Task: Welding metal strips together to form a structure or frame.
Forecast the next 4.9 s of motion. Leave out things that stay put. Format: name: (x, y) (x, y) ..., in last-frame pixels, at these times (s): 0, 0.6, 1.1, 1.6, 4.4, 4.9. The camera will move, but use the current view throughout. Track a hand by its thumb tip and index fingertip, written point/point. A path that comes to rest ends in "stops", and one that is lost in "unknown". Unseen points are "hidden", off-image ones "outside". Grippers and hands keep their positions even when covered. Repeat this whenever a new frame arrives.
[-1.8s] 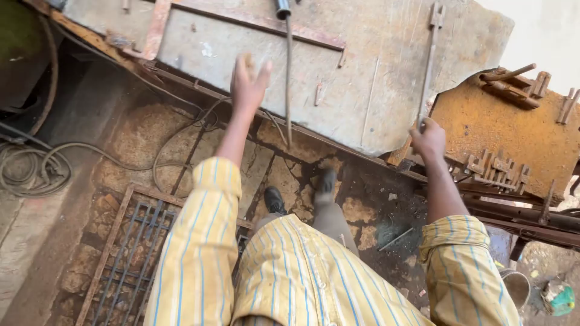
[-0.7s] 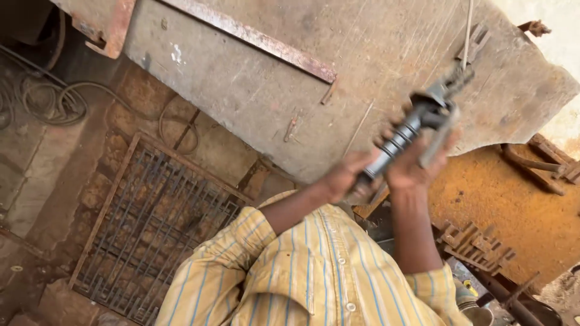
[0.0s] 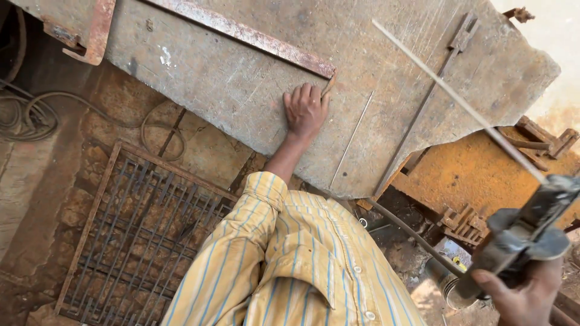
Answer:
black and blue welding electrode holder with rod: (521, 240) (470, 224) (468, 199) (486, 181) (282, 136) (303, 188)
short rusty metal pin: (329, 85) (325, 80) (325, 80) (325, 81) (420, 95) (420, 95)
left hand: (328, 95)/(317, 94) (324, 89)/(316, 91) (325, 89)/(316, 90) (327, 89)/(318, 89) (109, 14)/outside (143, 87)/(136, 60)
right hand: (473, 266)/(522, 232) (431, 255)/(471, 216) (431, 239)/(468, 198) (449, 232)/(491, 180) (235, 202)/(298, 137) (276, 238)/(325, 190)

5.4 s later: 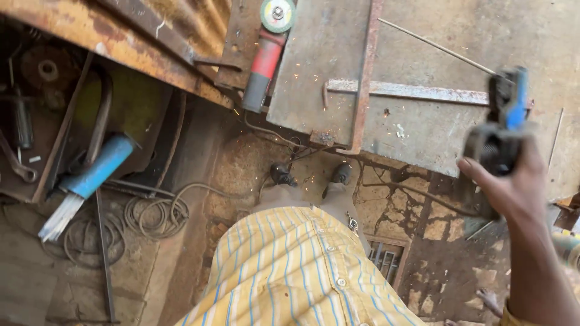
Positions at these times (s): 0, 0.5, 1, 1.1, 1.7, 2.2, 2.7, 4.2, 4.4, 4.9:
black and blue welding electrode holder with rod: (498, 140) (486, 116) (496, 134) (495, 137) (523, 192) outside outside outside outside outside
rusty metal strip with a hooked end: (370, 54) (370, 54) (372, 40) (373, 38) (376, 52) (325, 109) stops
short rusty metal pin: (519, 115) (519, 115) (519, 115) (519, 115) (519, 115) (519, 115) (492, 117) (485, 104) stops
left hand: (316, 127)/(304, 95) (336, 155)/(330, 120) (343, 150)/(355, 138) (346, 151)/(355, 138) (355, 154)/(358, 135) (497, 141)/(489, 130) (483, 120)/(476, 123) (477, 112)/(471, 114) stops
right hand: (462, 165)/(501, 141) (457, 143)/(490, 111) (466, 160)/(496, 129) (465, 162)/(495, 131) (489, 211)/(523, 188) outside outside outside outside outside

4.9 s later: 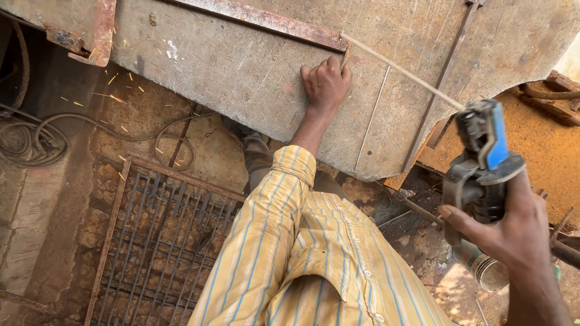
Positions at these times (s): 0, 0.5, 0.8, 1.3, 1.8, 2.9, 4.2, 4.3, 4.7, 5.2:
black and blue welding electrode holder with rod: (485, 168) (449, 189) (467, 186) (463, 182) (463, 180) (468, 183) (472, 179) (474, 178) (476, 176) (478, 174)
right hand: (445, 211)/(484, 170) (423, 227)/(464, 174) (434, 223)/(472, 181) (429, 217)/(470, 183) (429, 218)/(470, 181) (430, 220)/(471, 182) (435, 216)/(475, 175) (436, 216)/(477, 175) (437, 213)/(475, 174) (439, 210)/(475, 173)

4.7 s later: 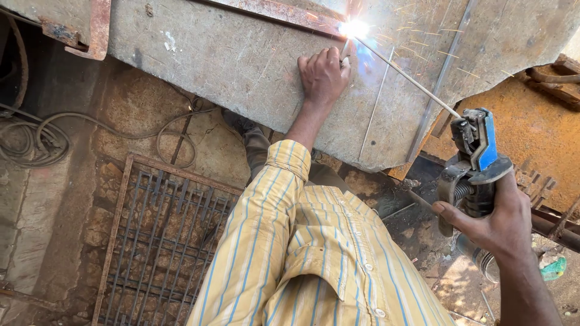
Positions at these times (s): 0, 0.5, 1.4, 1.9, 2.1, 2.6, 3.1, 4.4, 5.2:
black and blue welding electrode holder with rod: (478, 168) (481, 166) (474, 164) (474, 163) (474, 162) (478, 160) (496, 157) (417, 185) (374, 179)
flat steel bar with a peg at its end: (231, 3) (231, 3) (231, 3) (231, 3) (231, 3) (231, 3) (231, 3) (231, 3) outside
short rusty metal pin: (345, 48) (343, 48) (340, 47) (340, 46) (339, 46) (338, 45) (351, 26) (351, 26) outside
left hand: (343, 60)/(335, 55) (345, 58)/(332, 50) (345, 58)/(327, 36) (343, 58)/(326, 36) (343, 58)/(326, 37) (344, 57)/(324, 33) (237, 37)/(195, 12) outside outside
right hand: (439, 206)/(477, 166) (440, 203)/(477, 165) (438, 205)/(476, 160) (439, 203)/(477, 160) (438, 202)/(477, 157) (441, 200)/(479, 155) (443, 191)/(487, 157) (415, 182)/(416, 178) (351, 180)/(387, 175)

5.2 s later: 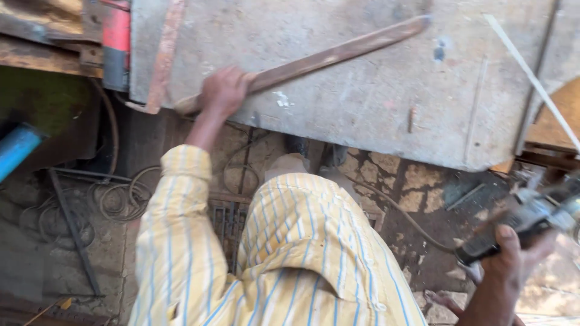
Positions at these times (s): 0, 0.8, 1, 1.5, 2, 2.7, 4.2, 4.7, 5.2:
black and blue welding electrode holder with rod: (526, 220) (468, 189) (446, 178) (433, 162) (433, 161) stops
flat steel bar with a peg at its end: (306, 65) (224, 115) stops
short rusty metal pin: (426, 7) (308, 42) (309, 42) hidden hidden hidden hidden hidden (306, 40)
left hand: (256, 80)/(242, 86) (186, 139)/(170, 144) stops
right hand: (504, 227)/(533, 211) (434, 217)/(473, 180) (417, 206)/(452, 171) (404, 195)/(433, 157) (404, 194)/(433, 155) (406, 193)/(435, 154) stops

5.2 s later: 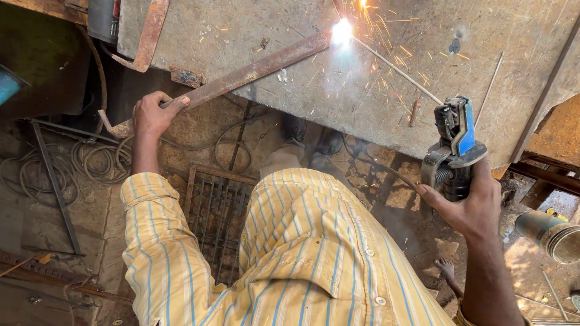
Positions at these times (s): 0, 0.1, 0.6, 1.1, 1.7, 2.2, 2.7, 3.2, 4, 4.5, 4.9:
black and blue welding electrode holder with rod: (455, 155) (455, 155) (456, 154) (455, 154) (457, 153) (483, 166) (461, 167) (499, 209) (487, 205) (492, 210) (505, 217)
flat steel bar with a peg at its end: (231, 82) (231, 83) (231, 82) (231, 82) (232, 81) (236, 83) (234, 92) (237, 73) (268, 72) (346, 54) (344, 59)
short rusty metal pin: (339, 9) (337, 9) (338, 9) (340, 10) (343, 11) (345, 12) hidden hidden (405, 23) (485, 8) (496, 12)
left hand: (190, 102)/(171, 109) (190, 102)/(171, 110) (190, 102)/(171, 108) (190, 101)/(172, 108) (192, 100)/(174, 105) (193, 104)/(174, 110) (211, 103)/(204, 106) (198, 88)/(175, 74) (224, 92)/(199, 89) (299, 78)/(273, 70) (298, 78)/(273, 73)
right hand: (421, 188)/(456, 148) (420, 187)/(456, 148) (420, 188)/(456, 149) (422, 187)/(456, 149) (422, 186)/(459, 148) (443, 191)/(484, 158) (429, 205)/(463, 171) (451, 226)/(492, 199) (449, 221)/(495, 192) (455, 225)/(500, 197) (464, 230)/(520, 201)

